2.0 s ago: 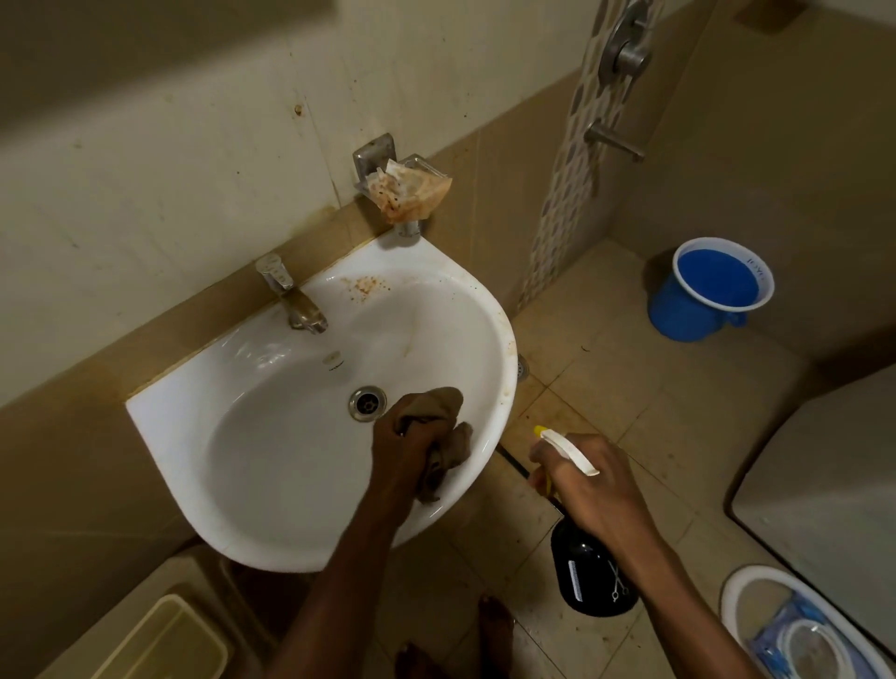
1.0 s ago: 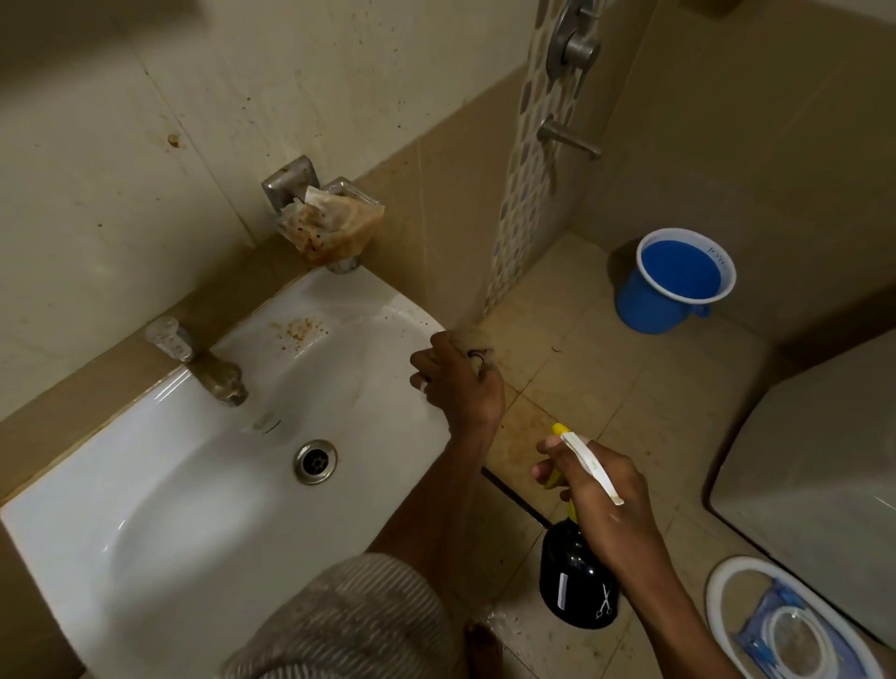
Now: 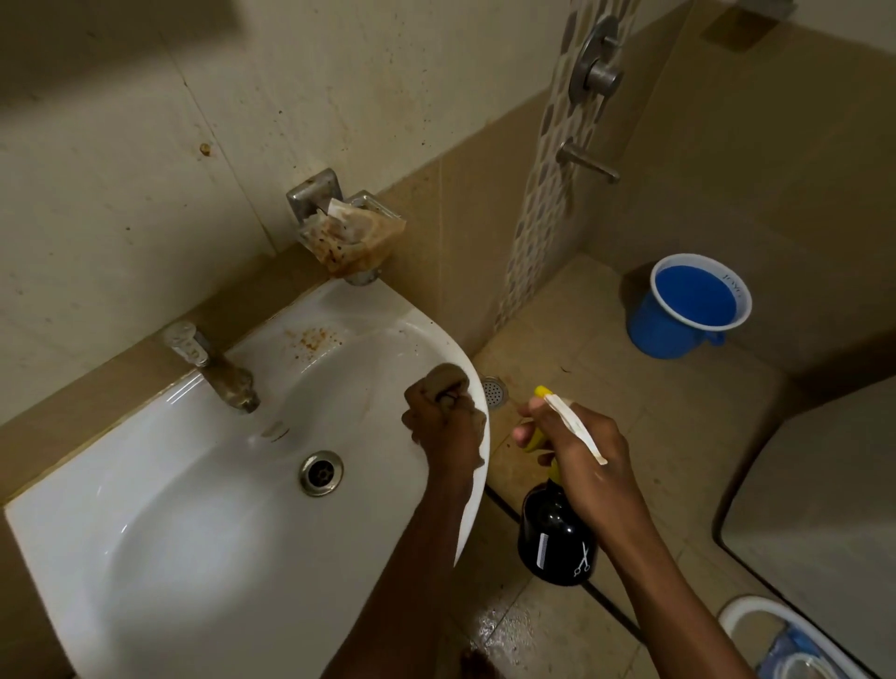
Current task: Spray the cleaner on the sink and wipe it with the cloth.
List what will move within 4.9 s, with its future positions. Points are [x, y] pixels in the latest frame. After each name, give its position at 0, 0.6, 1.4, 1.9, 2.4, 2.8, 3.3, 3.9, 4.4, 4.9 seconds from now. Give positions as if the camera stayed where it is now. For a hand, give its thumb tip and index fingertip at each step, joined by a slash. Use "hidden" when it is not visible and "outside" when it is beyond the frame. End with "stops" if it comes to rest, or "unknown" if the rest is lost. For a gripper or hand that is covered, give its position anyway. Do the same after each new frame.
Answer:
brown cleaning cloth: [445, 385] [366, 413] [433, 344] [400, 365] [318, 442] [283, 353] [325, 319] [466, 341] [423, 420] [346, 431]
black spray bottle with yellow trigger: [557, 510] [550, 490] [564, 472] [588, 480] [443, 496] [467, 485] [481, 472] [538, 484] [566, 459] [560, 487]
left hand: [463, 391]/[434, 380] [348, 403]/[345, 395] [460, 341]/[443, 334] [397, 366]/[364, 342] [318, 427]/[295, 423] [308, 354]/[256, 346] [355, 333]/[308, 322] [482, 347]/[475, 325] [395, 422]/[425, 427] [347, 426]/[322, 437]
right hand: [539, 396]/[516, 414] [533, 383]/[512, 391] [555, 365]/[531, 374] [581, 365]/[554, 376] [391, 395]/[381, 420] [434, 386]/[422, 405] [459, 375]/[439, 384] [531, 374]/[506, 393] [574, 342]/[542, 358] [568, 366]/[533, 385]

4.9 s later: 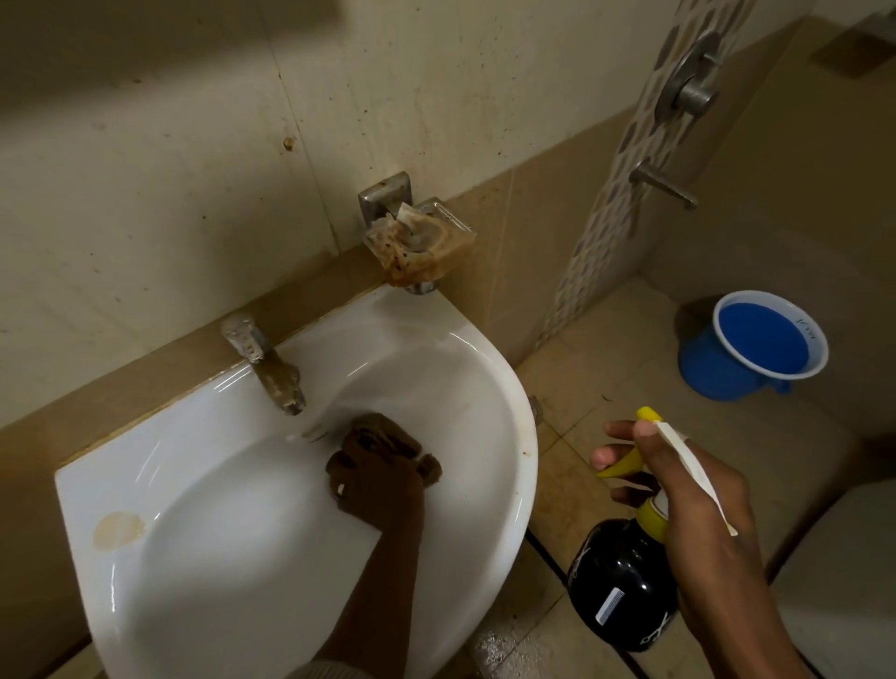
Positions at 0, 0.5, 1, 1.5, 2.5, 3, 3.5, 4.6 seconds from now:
brown cleaning cloth: [384, 441] [473, 400] [512, 521] outside [151, 621] outside [406, 577] [297, 657]
black spray bottle with yellow trigger: [630, 557] [640, 563] [617, 556] [606, 594] outside [516, 663] [608, 591] [523, 571]
left hand: [386, 436]/[359, 443] [507, 406]/[459, 398] [538, 576]/[528, 503] outside [212, 656]/[186, 605] outside/[391, 656] [397, 595]/[365, 568] [324, 667]/[295, 674]
right hand: [653, 420]/[605, 432] [667, 432]/[616, 433] [644, 410]/[601, 426] [634, 437]/[587, 443] [370, 539]/[340, 561] [508, 493]/[469, 512] [620, 417]/[574, 448] [516, 420]/[476, 435]

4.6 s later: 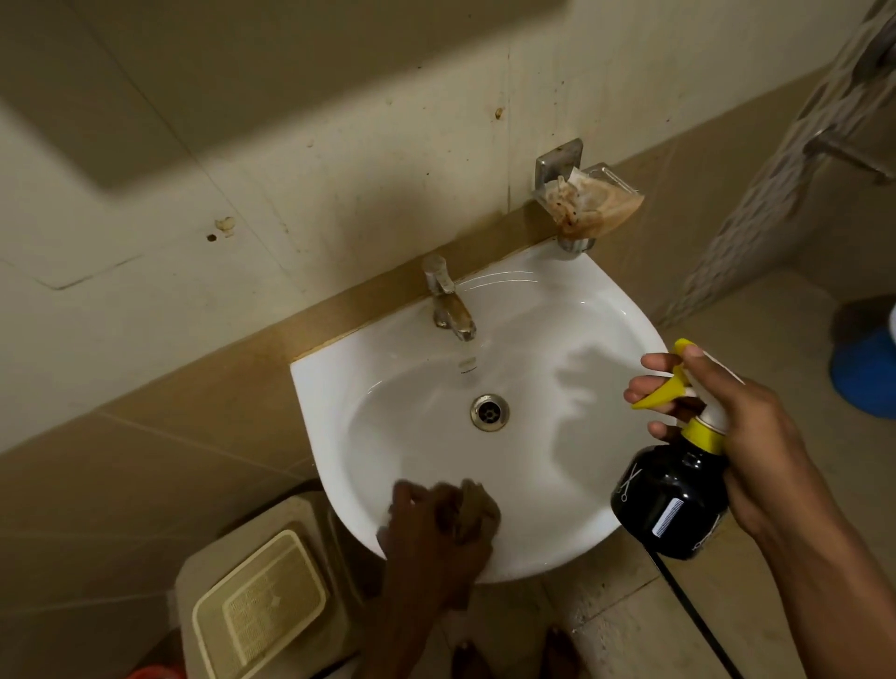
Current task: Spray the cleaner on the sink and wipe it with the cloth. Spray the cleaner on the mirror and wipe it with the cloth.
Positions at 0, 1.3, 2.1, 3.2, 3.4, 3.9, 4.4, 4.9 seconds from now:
brown cleaning cloth: [469, 515] [530, 378] [614, 315] [654, 342] [659, 413] [503, 553] [244, 526] hidden
black spray bottle with yellow trigger: [679, 475] [728, 504] [748, 476] [780, 439] [770, 446] [726, 486] [407, 566] hidden
left hand: [489, 527]/[467, 526] [549, 366]/[524, 379] [656, 334]/[618, 325] [675, 365]/[656, 335] [659, 444]/[663, 415] [524, 572]/[531, 557] [263, 522]/[247, 478] unknown
right hand: [686, 351]/[642, 363] [672, 387]/[653, 414] [737, 368]/[707, 384] [791, 322]/[747, 342] [783, 324]/[737, 348] [717, 339]/[670, 365] [268, 334]/[273, 386] unknown

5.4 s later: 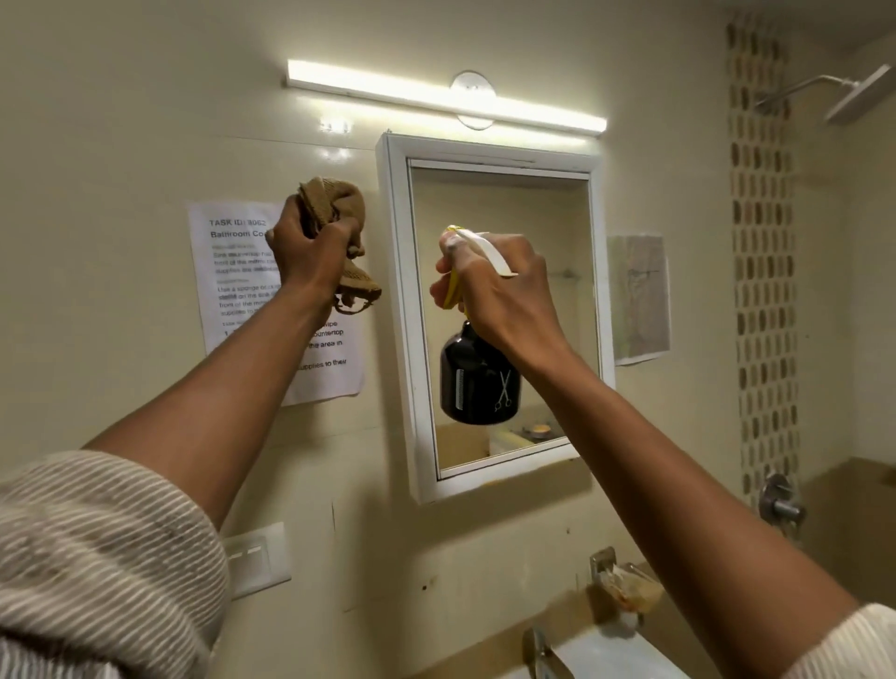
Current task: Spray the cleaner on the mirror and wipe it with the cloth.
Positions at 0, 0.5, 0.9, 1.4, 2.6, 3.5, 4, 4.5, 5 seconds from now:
brown cleaning cloth: [336, 227] [352, 251] [364, 217] [404, 171] [434, 466] [391, 451] [408, 151] [431, 151] [538, 165]
black spray bottle with yellow trigger: [477, 351] [493, 461] [517, 499] [542, 466] [550, 475] [541, 437] [553, 301] [638, 307] [649, 324]
left hand: [348, 233]/[339, 209] [365, 258]/[356, 234] [375, 225]/[357, 194] [410, 184]/[399, 148] [450, 476]/[439, 441] [403, 434]/[389, 415] [417, 172]/[404, 136] [443, 173]/[425, 132] [541, 191]/[535, 148]
right hand: [459, 235]/[444, 275] [461, 363]/[453, 390] [480, 392]/[472, 425] [508, 365]/[491, 392] [524, 377]/[506, 401] [505, 334]/[488, 358] [562, 204]/[539, 230] [654, 217]/[628, 238] [651, 234]/[626, 257]

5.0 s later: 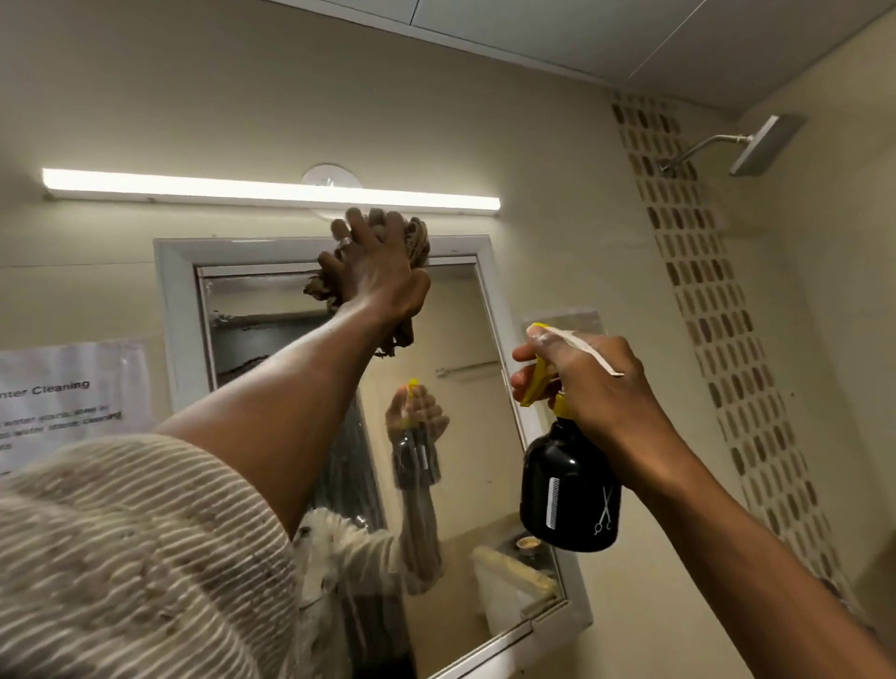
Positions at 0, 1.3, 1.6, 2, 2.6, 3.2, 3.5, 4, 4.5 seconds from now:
brown cleaning cloth: [399, 252] [506, 337] [497, 324] [523, 359] [560, 578] outside outside outside outside
black spray bottle with yellow trigger: [568, 462] [707, 471] [714, 562] [749, 624] [847, 661] outside outside outside outside
left hand: [409, 283]/[392, 232] [525, 352]/[507, 316] [513, 342]/[498, 310] [529, 385]/[525, 348] [625, 611]/[605, 568] outside outside outside [520, 678]/outside
right hand: [539, 325]/[514, 361] [641, 337]/[625, 379] [635, 433]/[625, 469] [662, 493]/[655, 528] [738, 502]/[726, 538] [655, 570]/[643, 612] outside outside outside

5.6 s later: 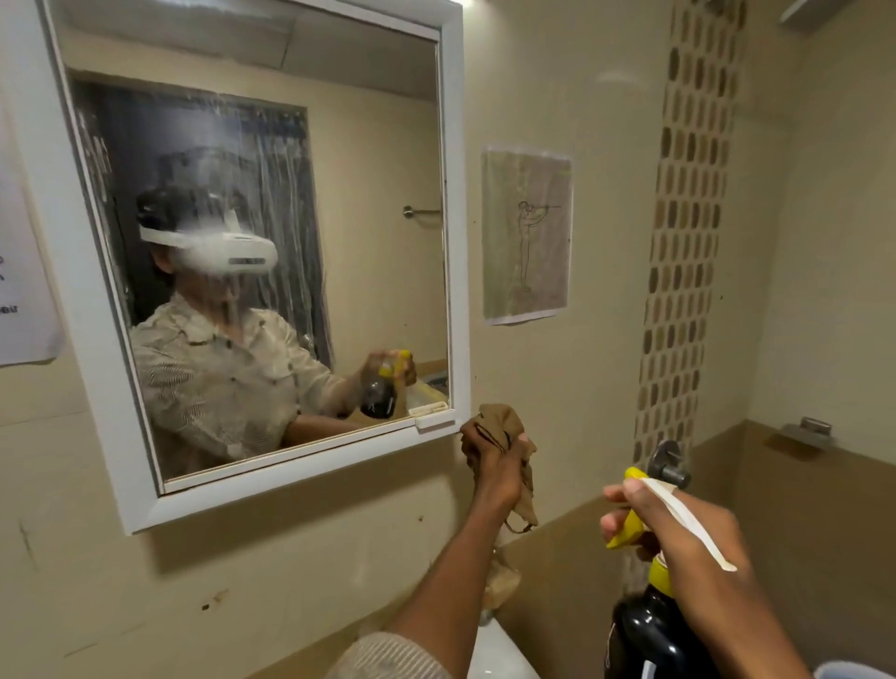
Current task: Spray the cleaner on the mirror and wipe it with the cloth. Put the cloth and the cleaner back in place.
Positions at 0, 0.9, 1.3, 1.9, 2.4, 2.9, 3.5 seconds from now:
brown cleaning cloth: [501, 441] [193, 522] [315, 488] outside outside outside outside
black spray bottle with yellow trigger: [658, 616] [455, 654] [374, 613] outside outside outside outside
left hand: [529, 436]/[494, 421] [243, 490]/[198, 491] [358, 491]/[336, 482] outside outside outside outside
right hand: [626, 480]/[600, 503] [445, 482]/[418, 514] [370, 459]/[351, 488] outside outside outside outside

